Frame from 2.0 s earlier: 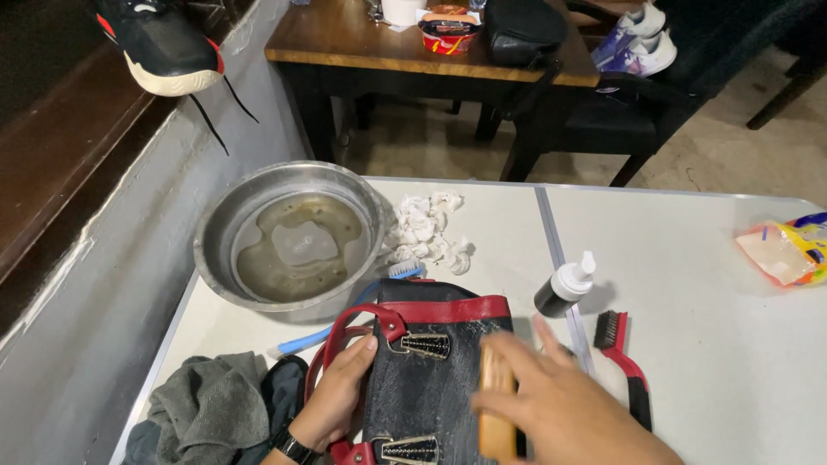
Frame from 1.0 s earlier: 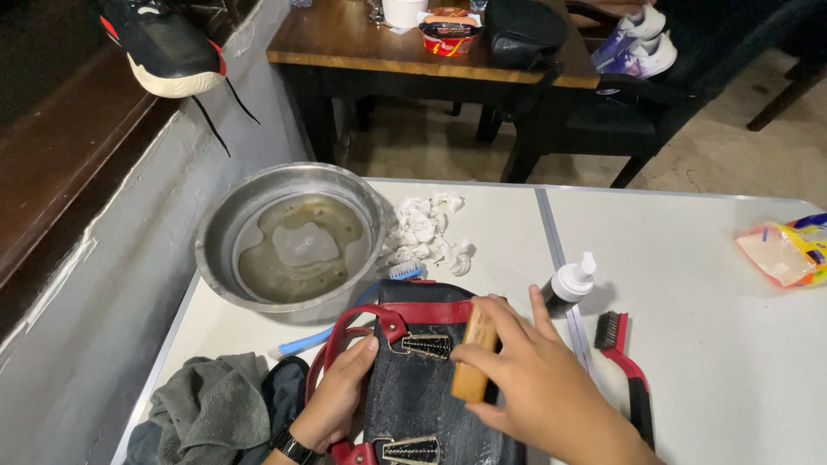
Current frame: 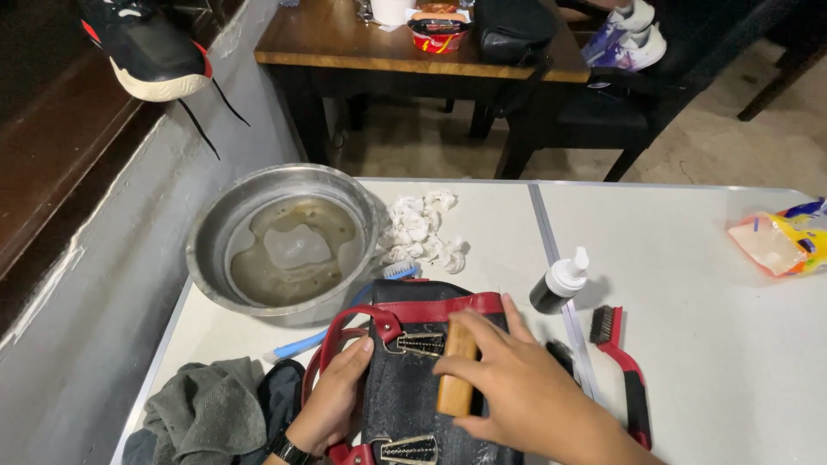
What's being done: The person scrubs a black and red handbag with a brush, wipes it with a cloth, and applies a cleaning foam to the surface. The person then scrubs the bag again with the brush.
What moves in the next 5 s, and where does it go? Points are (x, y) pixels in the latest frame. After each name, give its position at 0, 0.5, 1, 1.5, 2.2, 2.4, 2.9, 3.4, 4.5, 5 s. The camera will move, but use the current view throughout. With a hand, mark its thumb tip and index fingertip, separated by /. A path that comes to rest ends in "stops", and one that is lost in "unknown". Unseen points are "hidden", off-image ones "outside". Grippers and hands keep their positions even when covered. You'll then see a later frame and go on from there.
wooden scrub brush: (457, 368) (463, 341) (449, 329) (445, 370) (473, 362) (490, 318) (490, 378) (488, 392) (493, 361) (478, 378)
right hand: (458, 421)/(437, 374) (452, 395)/(447, 338) (439, 375)/(430, 329) (442, 425)/(420, 377) (472, 414)/(449, 363) (477, 366)/(470, 317) (490, 437)/(465, 387) (502, 460)/(467, 403) (488, 419)/(471, 366) (477, 437)/(457, 380)

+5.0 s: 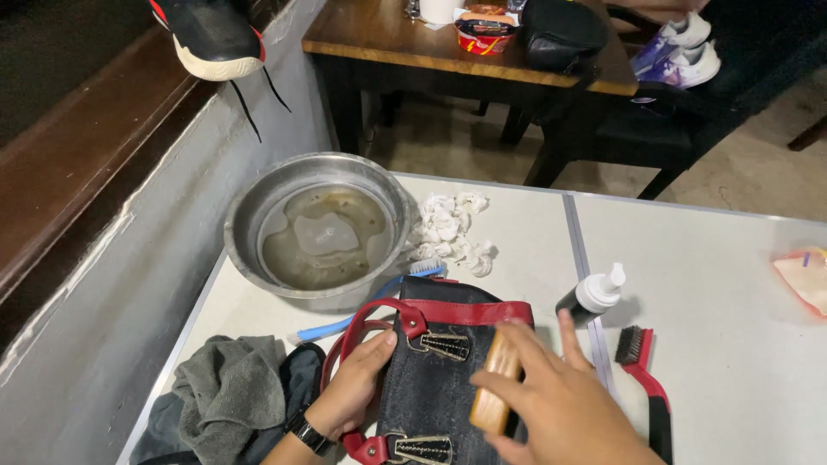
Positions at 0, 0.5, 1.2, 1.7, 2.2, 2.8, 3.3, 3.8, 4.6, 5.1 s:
wooden scrub brush: (498, 381) (482, 420) (480, 413) (482, 381) (466, 406) (441, 455) (441, 460) (457, 445) (484, 421) (463, 462)
right hand: (492, 439)/(476, 381) outside/(455, 444) (484, 446)/(458, 414) (476, 439)/(465, 381) (454, 453)/(444, 404) outside/(424, 434) outside/(419, 457) outside (472, 457)/(461, 420) outside/(452, 452)

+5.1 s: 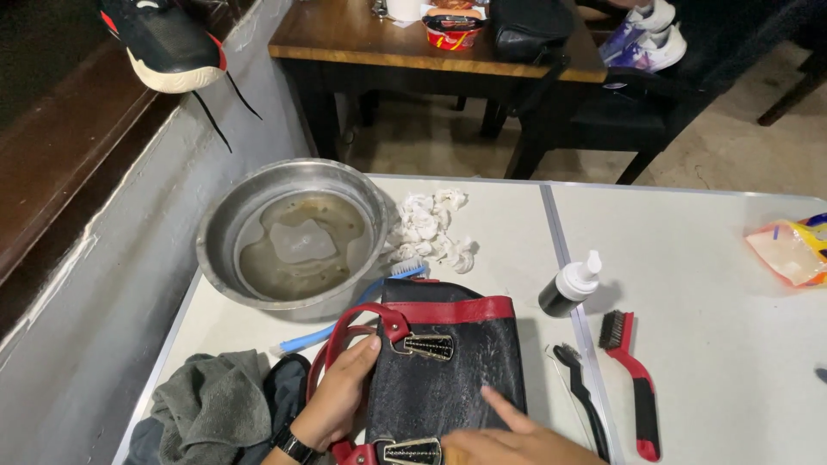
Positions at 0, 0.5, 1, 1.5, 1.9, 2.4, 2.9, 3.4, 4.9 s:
wooden scrub brush: (455, 456) hidden hidden hidden hidden (480, 445) (481, 449) (493, 409) (480, 357)
right hand: outside/(444, 448) outside outside/(450, 443) unknown

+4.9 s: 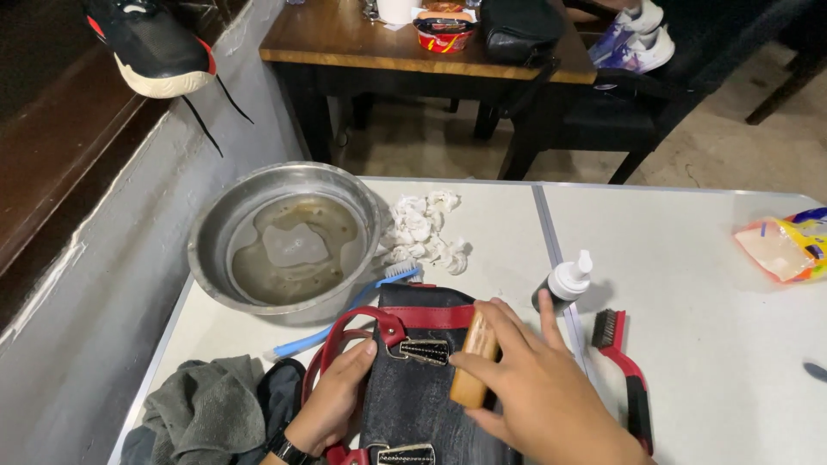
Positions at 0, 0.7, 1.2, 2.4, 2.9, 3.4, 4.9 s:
wooden scrub brush: (474, 359) (448, 423) (446, 412) (450, 362) (455, 353) (451, 350) (411, 424)
right hand: (467, 420)/(453, 365) outside/(431, 425) (445, 459)/(423, 408) (446, 428)/(427, 375) (445, 419)/(431, 361) (440, 413)/(431, 358) (419, 456)/(395, 438)

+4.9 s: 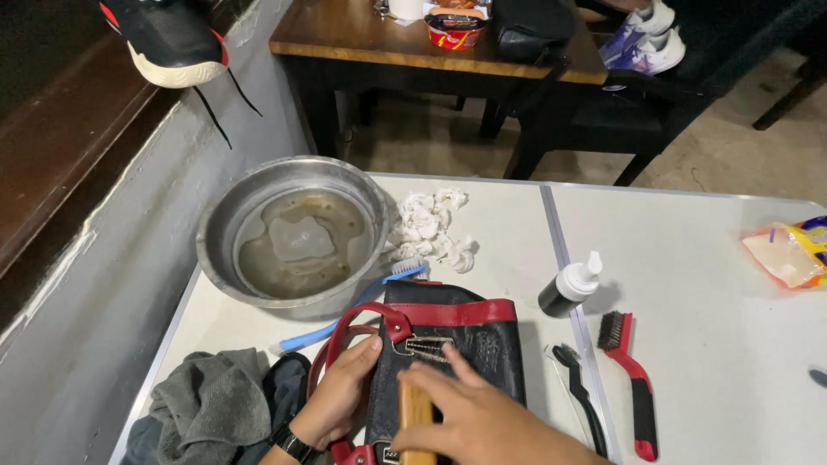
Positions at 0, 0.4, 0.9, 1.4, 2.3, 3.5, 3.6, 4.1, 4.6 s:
wooden scrub brush: (416, 421) (433, 388) (443, 386) (465, 367) (486, 348) (476, 413) (482, 384) (490, 352) (492, 341)
right hand: (424, 453)/(399, 434) (430, 436)/(415, 389) (446, 440)/(421, 391) (464, 433)/(443, 377) (474, 409)/(463, 354) (476, 440)/(450, 412) (472, 446)/(454, 388) (479, 420)/(461, 365) (478, 397)/(467, 348)

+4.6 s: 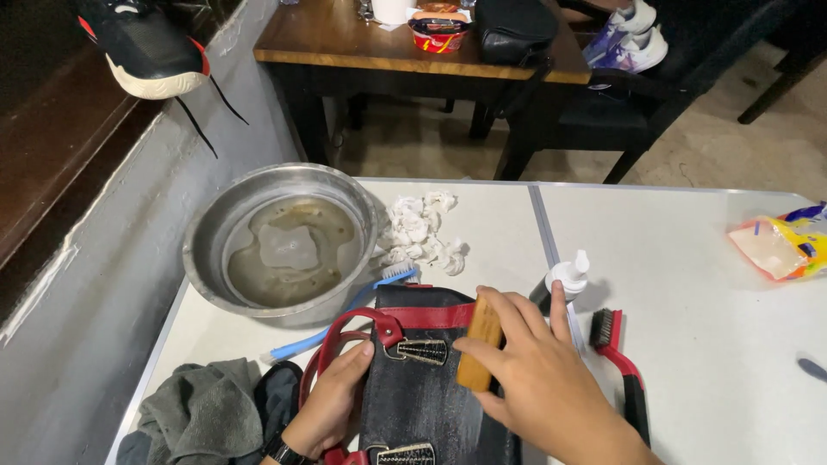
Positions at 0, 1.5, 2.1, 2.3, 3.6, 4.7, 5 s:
wooden scrub brush: (481, 344) (482, 381) (486, 419) (487, 353) (481, 383) (477, 430) (466, 365)
black and red handbag: (429, 397) (428, 397) (428, 397) (429, 395) (430, 395) (438, 411) (443, 415)
right hand: (469, 400)/(456, 351) (487, 432)/(455, 387) (492, 447)/(460, 425) (490, 424)/(462, 369) (474, 446)/(451, 388) outside/(452, 435) (466, 427)/(447, 376)

